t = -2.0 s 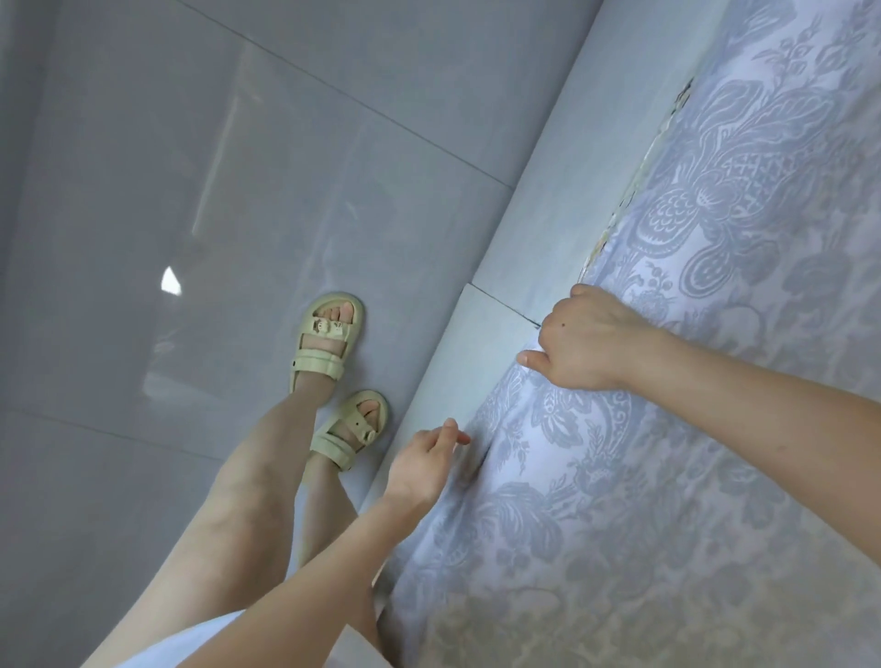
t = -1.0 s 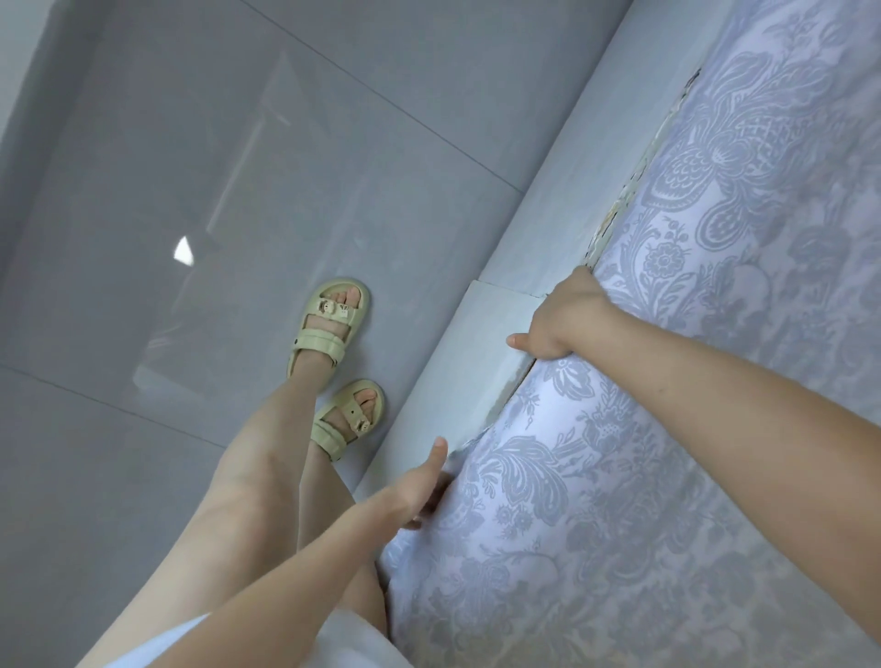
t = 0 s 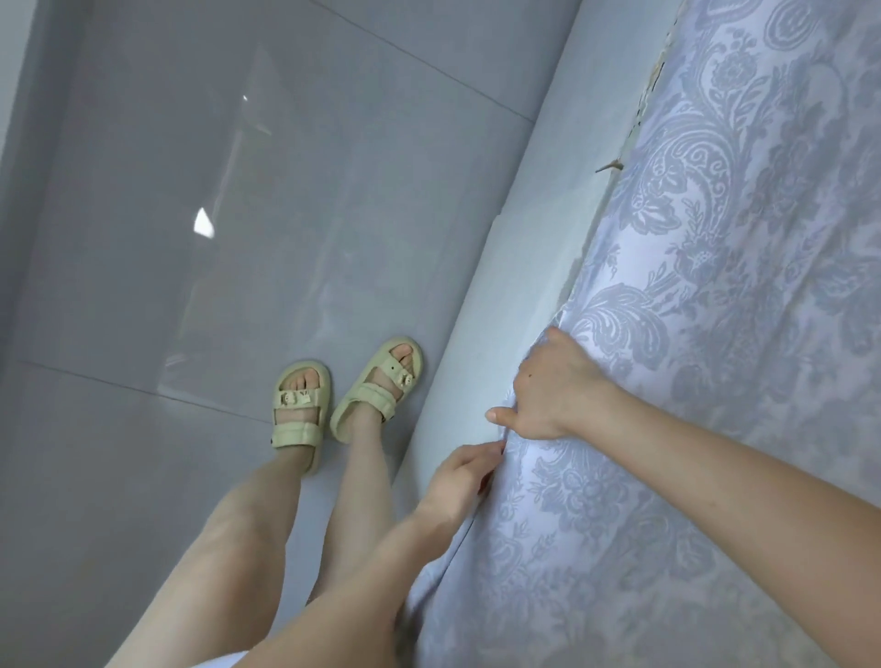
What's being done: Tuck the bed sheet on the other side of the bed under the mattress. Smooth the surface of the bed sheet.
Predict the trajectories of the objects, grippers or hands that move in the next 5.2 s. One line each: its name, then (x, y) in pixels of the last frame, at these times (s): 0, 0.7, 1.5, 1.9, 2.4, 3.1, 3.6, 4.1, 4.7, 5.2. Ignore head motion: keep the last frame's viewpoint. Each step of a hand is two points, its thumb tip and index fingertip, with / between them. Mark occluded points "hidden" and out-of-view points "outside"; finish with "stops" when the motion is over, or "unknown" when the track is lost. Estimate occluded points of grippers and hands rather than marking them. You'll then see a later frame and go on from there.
lavender floral bed sheet: (702, 372) (676, 408) (646, 444) (609, 581) (577, 638) outside outside outside (785, 365) (785, 365)
left hand: (502, 452)/(507, 456) (470, 448)/(513, 468) (415, 541)/(441, 569) (407, 640)/outside outside outside outside outside outside unknown
right hand: (487, 405)/(523, 381) (471, 403)/(523, 412) (471, 449)/(507, 453) (405, 640)/(452, 631) (389, 646)/(435, 606) outside outside outside outside unknown

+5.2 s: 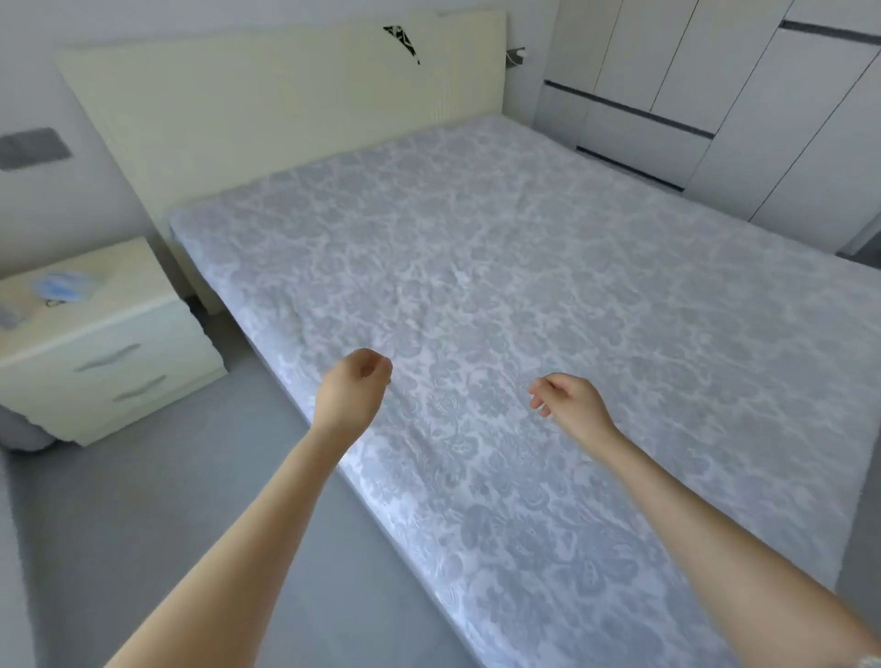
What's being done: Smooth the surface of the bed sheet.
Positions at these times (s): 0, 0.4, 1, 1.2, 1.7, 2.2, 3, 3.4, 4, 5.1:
lavender floral bed sheet: (537, 324) (537, 324) (426, 292) (429, 303) (459, 285) (457, 294) (395, 314) (351, 283) (314, 254) (465, 355)
left hand: (382, 363)/(389, 375) (345, 266)/(349, 275) (373, 308)/(378, 300) (385, 324)/(389, 323) (429, 278)/(432, 268) (427, 317)/(437, 311) (316, 319)/(325, 317) (302, 277)/(308, 272) (266, 252)/(273, 249) (394, 361)/(404, 353)
right hand: (536, 385)/(529, 401) (450, 303)/(445, 318) (375, 325)/(382, 316) (437, 382)/(458, 386) (444, 269)/(457, 263) (485, 359)/(508, 375) (383, 371)/(405, 383) (374, 287)/(388, 281) (315, 261)/(328, 257) (429, 478)/(451, 492)

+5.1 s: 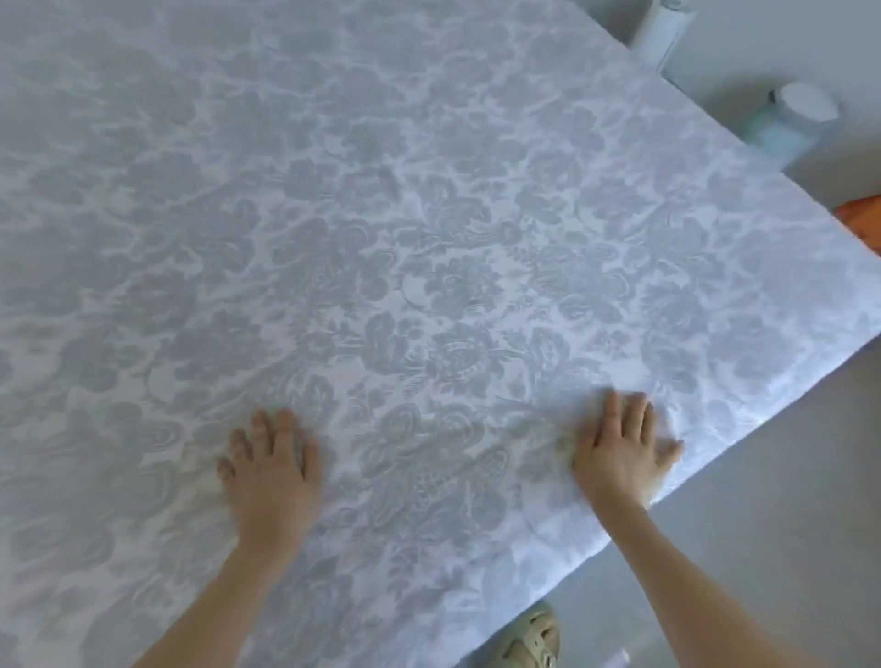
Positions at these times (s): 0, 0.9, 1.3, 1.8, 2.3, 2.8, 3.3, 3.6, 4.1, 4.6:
lavender floral bed sheet: (372, 289) (529, 209) (583, 207) (658, 180) (309, 193) (309, 193) (309, 193) (309, 193) (287, 194) (337, 190)
left hand: (311, 446)/(283, 422) (423, 260)/(389, 241) (620, 214)/(604, 194) (753, 283)/(725, 260) (857, 126)/(828, 143) outside outside outside (436, 82)/(415, 94) (485, 68)/(470, 88)
right hand: (593, 421)/(610, 391) (531, 318)/(506, 301) (809, 234)/(826, 224) (848, 256)/(837, 237) outside outside outside outside (409, 46)/(380, 43) (491, 54)/(477, 76)

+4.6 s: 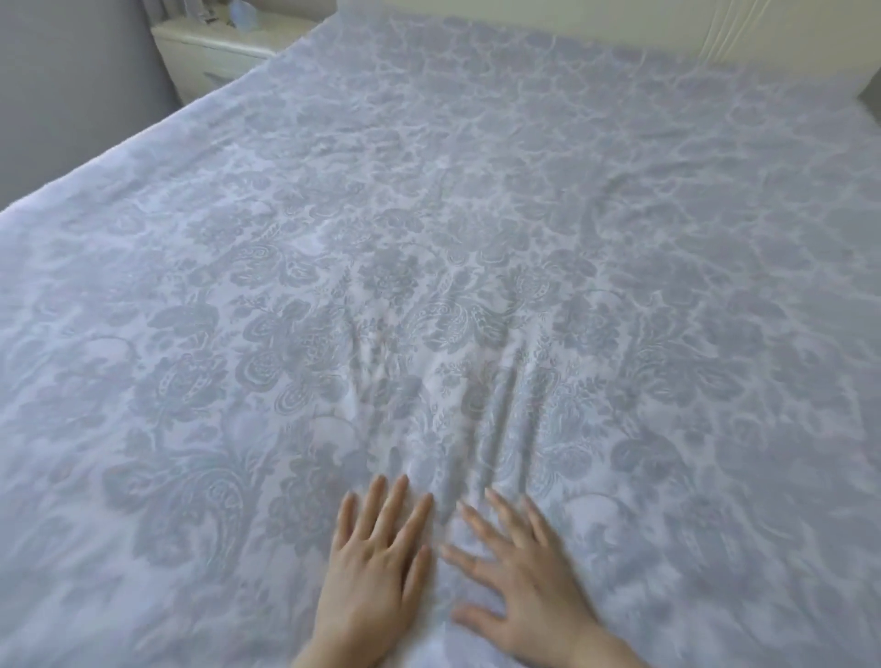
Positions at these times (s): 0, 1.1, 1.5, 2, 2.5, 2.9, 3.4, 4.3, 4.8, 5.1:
lavender floral bed sheet: (440, 317) (476, 436) (543, 469) (651, 461) (738, 535) (760, 564) (788, 532) (548, 296) stops
left hand: (423, 538)/(423, 500) (326, 591)/(326, 523) outside (723, 484)/(690, 432) outside/(771, 592) outside outside unknown
right hand: (452, 602)/(443, 552) (357, 580)/(368, 513) outside (867, 534)/(858, 491) outside outside unknown

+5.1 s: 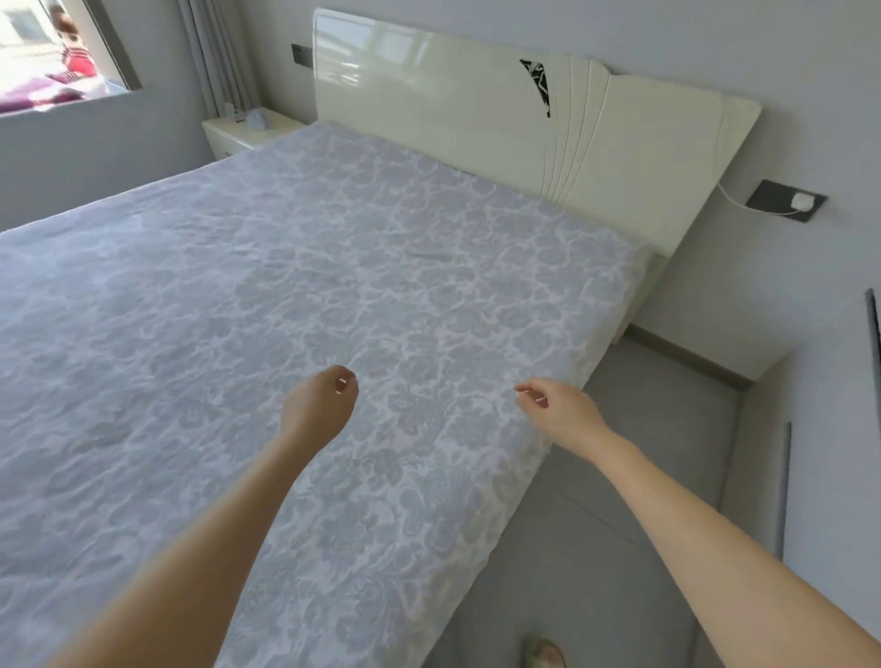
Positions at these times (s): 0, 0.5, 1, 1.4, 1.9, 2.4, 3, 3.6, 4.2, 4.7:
lavender floral bed sheet: (296, 337) (296, 337) (392, 331) (359, 339) (339, 387) (258, 464) (213, 518) (169, 536) (262, 514) (350, 433)
left hand: (352, 373)/(352, 374) (420, 284)/(416, 289) (432, 379)/(419, 376) (387, 366)/(376, 373) (382, 469)/(372, 474) (223, 637)/(203, 646) outside outside outside/(265, 664) (382, 562)/(343, 554)
right hand: (517, 390)/(511, 385) (486, 289)/(488, 296) (465, 381)/(453, 376) (450, 313)/(445, 303) (415, 450)/(397, 450) (282, 608)/(263, 605) outside outside outside (498, 472)/(500, 438)

